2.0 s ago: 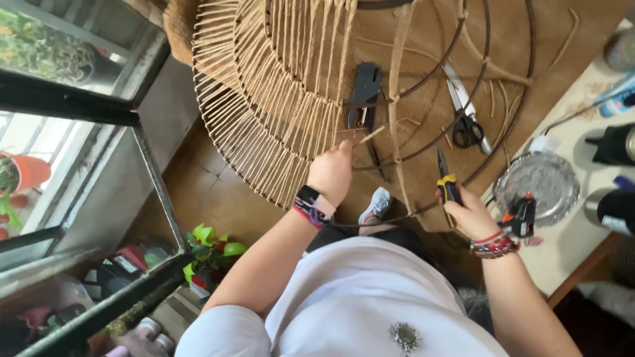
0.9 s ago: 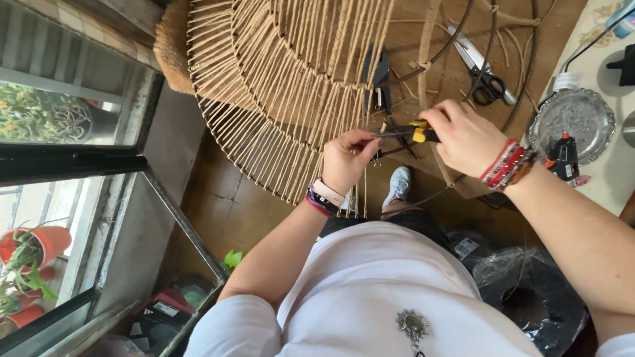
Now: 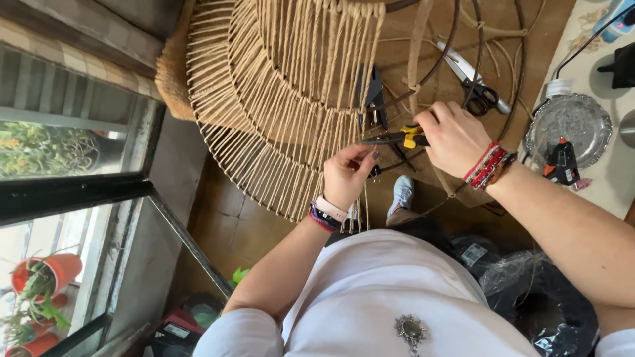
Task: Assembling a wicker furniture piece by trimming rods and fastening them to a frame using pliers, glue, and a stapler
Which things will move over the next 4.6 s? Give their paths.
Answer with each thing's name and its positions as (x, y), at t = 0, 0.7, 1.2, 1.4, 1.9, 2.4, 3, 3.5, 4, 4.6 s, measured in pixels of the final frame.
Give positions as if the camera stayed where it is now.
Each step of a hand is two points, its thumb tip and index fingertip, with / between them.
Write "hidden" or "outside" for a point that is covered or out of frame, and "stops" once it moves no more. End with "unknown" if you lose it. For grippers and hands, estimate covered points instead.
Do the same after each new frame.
yellow-handled pliers: (408, 138) (494, 128) (453, 140) (447, 117) stops
long tan wicker cord: hidden hidden outside (631, 277) (603, 296) (589, 305) outside outside outside outside
short tan wicker strand end: (373, 149) (396, 131) (429, 116) hidden hidden hidden hidden hidden hidden hidden
left hand: (374, 156)/(373, 149) (389, 140)/(388, 137) (467, 177)/(476, 179) (519, 234)/(527, 233) (581, 330)/(609, 328) (580, 341)/(599, 341) (563, 318)/(575, 314) (482, 249)/(482, 248) (358, 259)/(361, 252) (307, 256)/(313, 251)
right hand: (433, 141)/(425, 121) (482, 148)/(496, 137) (455, 166)/(470, 149) (479, 202)/(500, 182) (541, 295)/(576, 290) (520, 303)/(528, 301) (546, 298)/(537, 298) (589, 282)/(582, 280) (429, 278)/(430, 273) (362, 289)/(364, 284)

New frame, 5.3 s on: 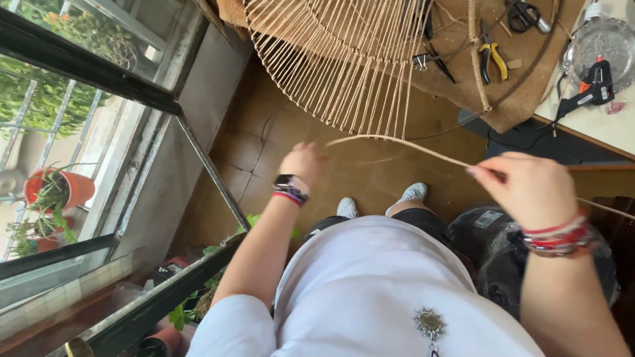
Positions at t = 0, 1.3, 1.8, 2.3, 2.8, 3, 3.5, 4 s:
long tan wicker cord: (402, 142) (407, 149) (414, 144) (411, 144) (418, 145) (419, 150) (424, 169) (407, 141)
left hand: (315, 159)/(323, 162) (348, 147)/(347, 144) (322, 141)/(327, 144) (312, 135)/(315, 139) (333, 142)/(335, 136) (340, 151)/(337, 124) (380, 161)/(387, 150) (343, 131)/(350, 135)
right hand: (474, 169)/(480, 170) (461, 169)/(462, 169) (488, 168)/(486, 167) (496, 172)/(498, 172) (499, 173)/(504, 171) (487, 172)/(493, 173) (460, 173)/(465, 172) (459, 180)/(467, 171)

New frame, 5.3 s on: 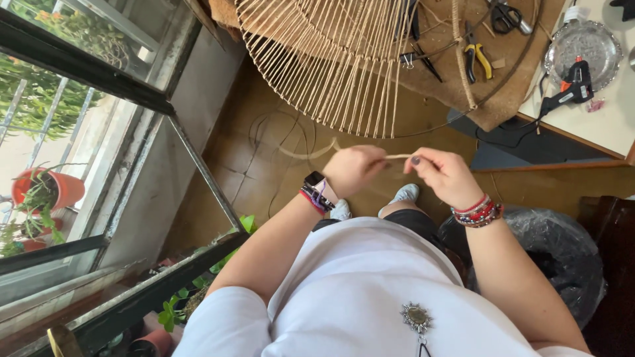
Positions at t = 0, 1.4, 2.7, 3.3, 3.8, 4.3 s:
black-handled scissors: (501, 11) (501, 11) (501, 11) (501, 11) (499, 3) (488, 10)
long tan wicker cord: (396, 157) (400, 135) (413, 135) (520, 114) (524, 52) (520, 40)
left hand: (383, 165)/(386, 160) (305, 146)/(305, 144) (298, 141)/(305, 140) (411, 114)/(411, 116) (499, 60)/(504, 68) (498, 49)/(504, 54)
right hand: (414, 158)/(407, 171) (478, 162)/(481, 161) (516, 152)/(515, 150) (581, 115)/(581, 117) (503, 40)/(508, 23) (489, 31)/(495, 26)

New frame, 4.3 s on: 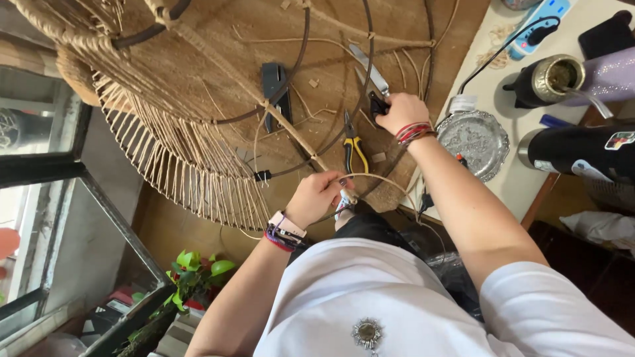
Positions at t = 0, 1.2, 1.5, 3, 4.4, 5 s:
yellow-handled pliers: (352, 143) (352, 143) (352, 143) (352, 143) (353, 139) (346, 238)
black-handled scissors: (372, 95) outside outside outside (353, 133) (353, 133)
long tan wicker cord: (367, 175) (347, 353) outside (421, 344) (273, 224) (238, 244)
left hand: (342, 184)/(351, 189) outside/(325, 356) outside (407, 344)/(405, 354) (273, 237)/(285, 236) (233, 255)/(248, 257)
right hand: (375, 117)/(386, 106) (387, 355)/(405, 355) outside (403, 353)/(427, 340) (347, 167)/(370, 137) (362, 255)/(350, 233)

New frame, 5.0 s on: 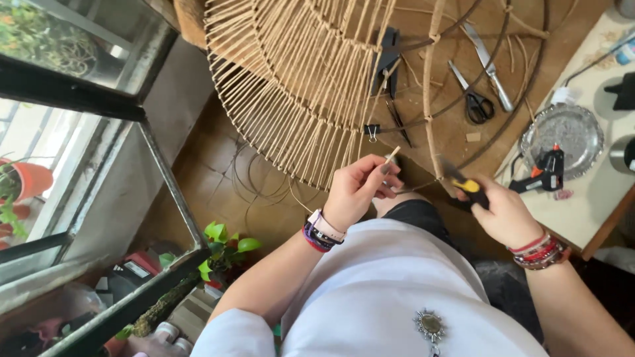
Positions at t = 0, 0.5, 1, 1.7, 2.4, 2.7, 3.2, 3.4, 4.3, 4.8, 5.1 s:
yellow-handled pliers: (466, 184) (421, 174) (416, 164) (423, 153) (450, 123) (484, 129) (468, 130) (469, 130) (473, 134) stops
black and orange glue gun: (550, 171) (550, 171) (550, 171) (550, 171) (550, 171) (550, 171) (550, 171) (550, 171) (550, 171) (536, 170) (552, 167)
long tan wicker cord: (391, 156) (384, 165) (379, 159) (386, 147) (392, 116) (387, 86) (348, 155) (334, 179) (441, 96) (467, 112) (467, 110)
short tan wicker strand end: (387, 76) (387, 76) (387, 76) (387, 76) (387, 76) (387, 76) hidden hidden (400, 76) (430, 103) (431, 102)
left hand: (386, 165)/(396, 172) (387, 167)/(391, 173) (383, 162)/(386, 165) (388, 154)/(394, 148) (386, 127)/(390, 120) (385, 106)/(390, 102) (405, 44)/(405, 46) (412, 42)/(402, 48) (473, 134)/(475, 140) (491, 151)/(491, 156) (494, 152)/(493, 160)
right hand: (477, 206)/(464, 184) (440, 190)/(435, 168) (435, 181)/(431, 160) (441, 168)/(435, 151) (453, 148)/(451, 124) (461, 153)/(471, 152) (455, 152)/(480, 138) (445, 115)/(443, 108) (484, 157)/(477, 153) (518, 179)/(532, 193) (537, 178)/(562, 177)

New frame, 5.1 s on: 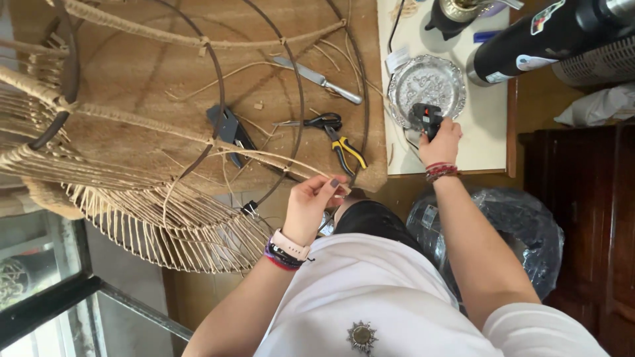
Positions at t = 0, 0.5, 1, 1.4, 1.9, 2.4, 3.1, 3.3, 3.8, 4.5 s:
black and orange glue gun: (429, 119) (439, 118) (386, 203) (359, 223) (358, 220) (358, 217) (361, 221) (363, 219) (434, 126) (414, 114)
long tan wicker cord: (290, 162) (287, 160) (252, 163) (241, 175) (244, 175) (244, 172) (249, 170) (250, 169) (265, 160) (267, 161)
short tan wicker strand end: (268, 163) (264, 162) (236, 166) (212, 165) (216, 164) (216, 162) (222, 160) (226, 160) (241, 152) (244, 155)
left hand: (335, 180)/(340, 185) (333, 185)/(338, 192) (306, 204)/(312, 202) (292, 214)/(297, 213) (297, 212)/(300, 210) (299, 211)/(303, 207) (301, 205)/(306, 204) (303, 202)/(307, 206) (320, 184)/(320, 185) (319, 195)/(313, 173)
right hand: (424, 135)/(442, 122) (442, 136)/(456, 114) (395, 219)/(410, 191) (375, 232)/(391, 208) (375, 226)/(392, 203) (377, 223)/(394, 200) (383, 225)/(401, 208) (385, 224)/(404, 205) (444, 129)/(430, 132) (362, 161)/(359, 161)

